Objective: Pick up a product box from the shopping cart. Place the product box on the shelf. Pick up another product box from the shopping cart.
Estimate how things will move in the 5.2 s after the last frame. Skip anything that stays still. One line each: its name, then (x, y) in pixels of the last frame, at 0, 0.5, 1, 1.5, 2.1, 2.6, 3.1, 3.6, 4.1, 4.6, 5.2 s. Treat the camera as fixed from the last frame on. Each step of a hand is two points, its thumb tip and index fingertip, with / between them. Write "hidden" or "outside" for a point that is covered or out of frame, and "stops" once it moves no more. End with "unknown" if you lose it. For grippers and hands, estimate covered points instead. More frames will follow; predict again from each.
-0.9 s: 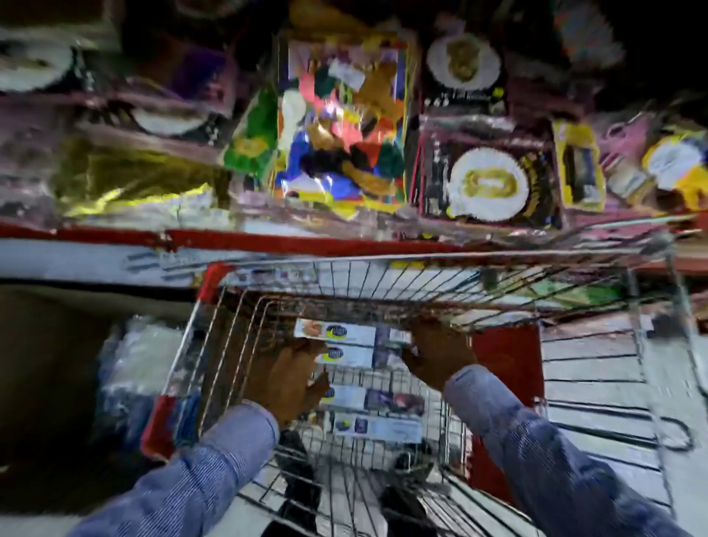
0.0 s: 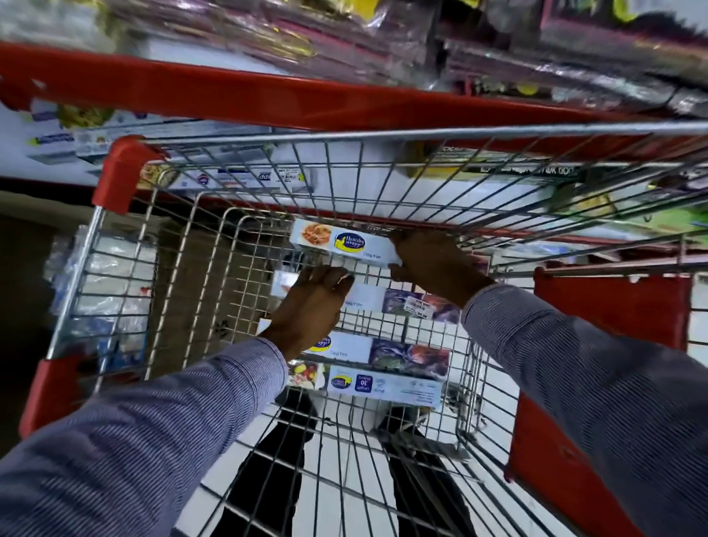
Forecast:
light blue cling film box: (385, 249) (401, 232) hidden hidden hidden hidden hidden hidden hidden hidden hidden
light blue cling film box: (368, 298) (373, 315) hidden hidden hidden hidden hidden hidden hidden hidden hidden
light blue cling film box: (354, 350) (354, 350) (354, 350) (354, 350) (354, 350) (354, 350) (354, 350) (354, 350) (354, 350) (354, 350) (364, 305)
left hand: (321, 316)/(338, 283) (316, 358)/(330, 299) unknown
right hand: (393, 264)/(398, 230) (421, 257)/(419, 194) unknown

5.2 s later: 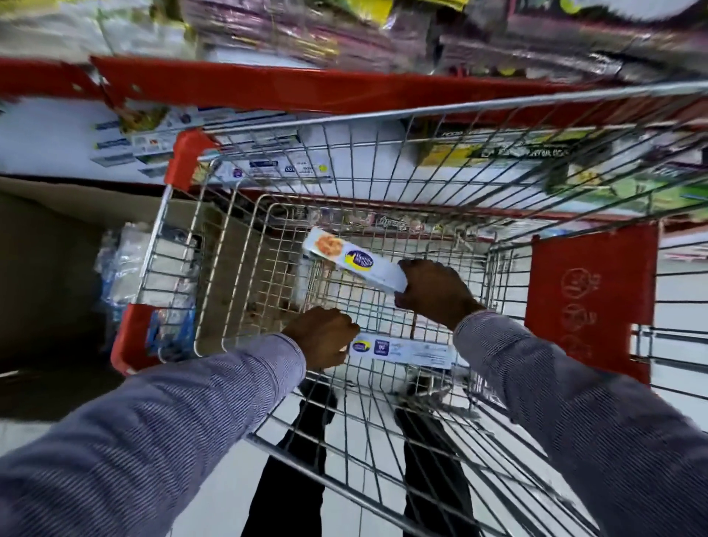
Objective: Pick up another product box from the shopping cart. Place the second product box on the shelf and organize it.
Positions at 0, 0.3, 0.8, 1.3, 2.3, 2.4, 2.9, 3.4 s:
light blue cling film box: (382, 272) (402, 253) hidden hidden hidden hidden hidden hidden
left hand: (344, 350)/(348, 331) (353, 335)/(356, 329) (378, 258)/(388, 107) unknown
right hand: (395, 297)/(398, 271) (415, 279)/(418, 244) unknown

